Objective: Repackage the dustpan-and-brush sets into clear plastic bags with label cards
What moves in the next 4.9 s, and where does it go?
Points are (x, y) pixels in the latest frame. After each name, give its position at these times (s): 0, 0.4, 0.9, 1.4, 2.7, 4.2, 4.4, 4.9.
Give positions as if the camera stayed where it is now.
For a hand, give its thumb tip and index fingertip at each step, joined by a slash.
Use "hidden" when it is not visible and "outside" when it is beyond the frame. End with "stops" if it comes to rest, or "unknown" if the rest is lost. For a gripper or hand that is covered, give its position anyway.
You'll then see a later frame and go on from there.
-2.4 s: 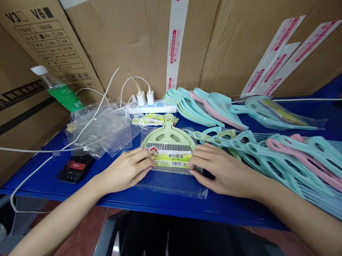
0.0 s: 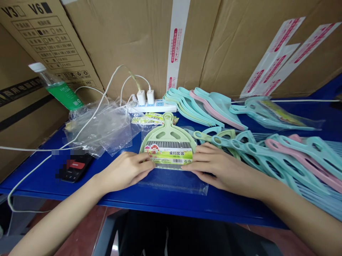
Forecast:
left hand: (152, 167)/(151, 171) (153, 167)/(152, 170) (152, 165)/(153, 168) (153, 179)/(153, 170) (141, 159)/(142, 165) (150, 158)/(141, 168) (146, 157)/(146, 162) (139, 154)/(148, 157)
right hand: (192, 168)/(181, 174) (191, 169)/(182, 173) (191, 167)/(182, 173) (192, 174)/(185, 173) (194, 183)/(186, 175) (194, 157)/(180, 152) (193, 156)/(181, 156) (195, 157)/(181, 158)

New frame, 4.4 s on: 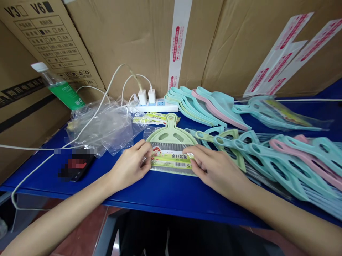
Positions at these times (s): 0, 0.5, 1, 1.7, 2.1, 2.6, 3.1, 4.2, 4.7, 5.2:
left hand: (147, 157)/(147, 161) (141, 154)/(149, 157) (147, 155)/(161, 157) (148, 157)/(167, 156) (142, 155)/(157, 156) (133, 149)/(146, 155) (134, 151)/(142, 156) (150, 162)/(158, 161) (153, 157)/(168, 158) (153, 157)/(167, 158)
right hand: (195, 157)/(183, 156) (197, 157)/(183, 158) (199, 156)/(184, 159) (197, 161)/(171, 158) (200, 159)/(182, 162) (206, 160)/(196, 166) (199, 158)/(204, 167) (195, 152)/(196, 160) (178, 161)/(176, 164) (178, 161)/(176, 165)

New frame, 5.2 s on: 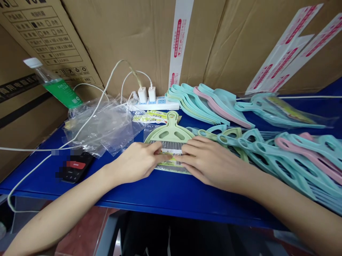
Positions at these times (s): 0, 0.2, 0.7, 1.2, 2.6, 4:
green dustpan-and-brush set in clear labeled bag: (172, 145) (172, 146) (172, 146) (172, 146) (171, 151) (173, 154)
left hand: (155, 157)/(169, 158) (151, 155)/(166, 157) (142, 152)/(159, 157) (134, 150)/(153, 157) (134, 155)/(140, 167) (156, 164)/(156, 170)
right hand: (181, 161)/(179, 165) (183, 162)/(181, 166) (190, 164)/(191, 169) (202, 167)/(196, 169) (198, 163)/(213, 171) (197, 153)/(208, 163)

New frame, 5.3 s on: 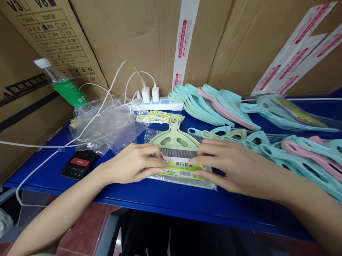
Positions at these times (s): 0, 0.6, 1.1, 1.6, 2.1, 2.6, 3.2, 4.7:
green dustpan-and-brush set in clear labeled bag: (175, 153) (175, 152) (176, 153) (175, 153) (175, 154) (177, 154) (177, 154) (177, 146)
left hand: (164, 170)/(168, 167) (164, 170)/(162, 170) (159, 158)/(157, 161) (147, 143)/(148, 146) (148, 145)/(148, 147) (149, 149)/(150, 152) (150, 146)/(145, 147) (146, 141)/(140, 147)
right hand: (194, 166)/(193, 169) (189, 175)/(184, 174) (190, 173)/(185, 173) (200, 156)/(194, 157) (203, 148)/(192, 144) (203, 145)/(197, 142) (205, 147)/(213, 156) (205, 123)/(203, 135)

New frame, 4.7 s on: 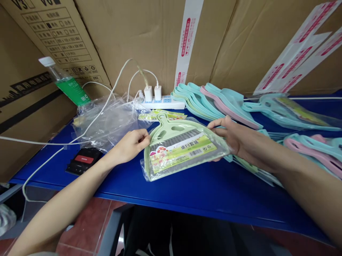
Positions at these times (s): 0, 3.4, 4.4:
green dustpan-and-brush set in clear labeled bag: (181, 143) (292, 101) (295, 105)
light blue hand brush: (338, 149) (338, 149) outside
left hand: (149, 138)/(143, 145) (204, 132)/(195, 135) (238, 106)/(234, 110)
right hand: (208, 120)/(206, 132) (323, 106)/(307, 103) (341, 138)/(325, 139)

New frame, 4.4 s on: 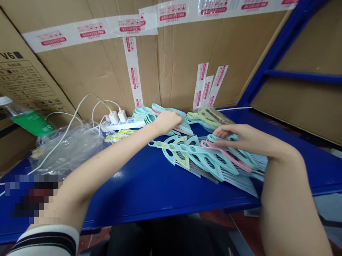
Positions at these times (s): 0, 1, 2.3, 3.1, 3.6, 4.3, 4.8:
light blue dustpan: (178, 118) (129, 155) (120, 197) (127, 192) (127, 191) (138, 188) (142, 187)
light blue hand brush: (244, 148) (206, 149) (135, 165) (130, 177) (130, 178) (138, 179) (140, 179)
left hand: (174, 124)/(173, 127) (120, 172)/(121, 181) (101, 172)/(98, 175) (102, 167)/(109, 164) (101, 168)/(111, 170) (112, 180)/(110, 174) (117, 170)/(117, 173)
right hand: (208, 141)/(214, 141) (171, 144)/(167, 143) (103, 180)/(103, 178) (132, 149)/(132, 153) (147, 149)/(151, 151) (147, 150)/(148, 157) (142, 150)/(144, 155)

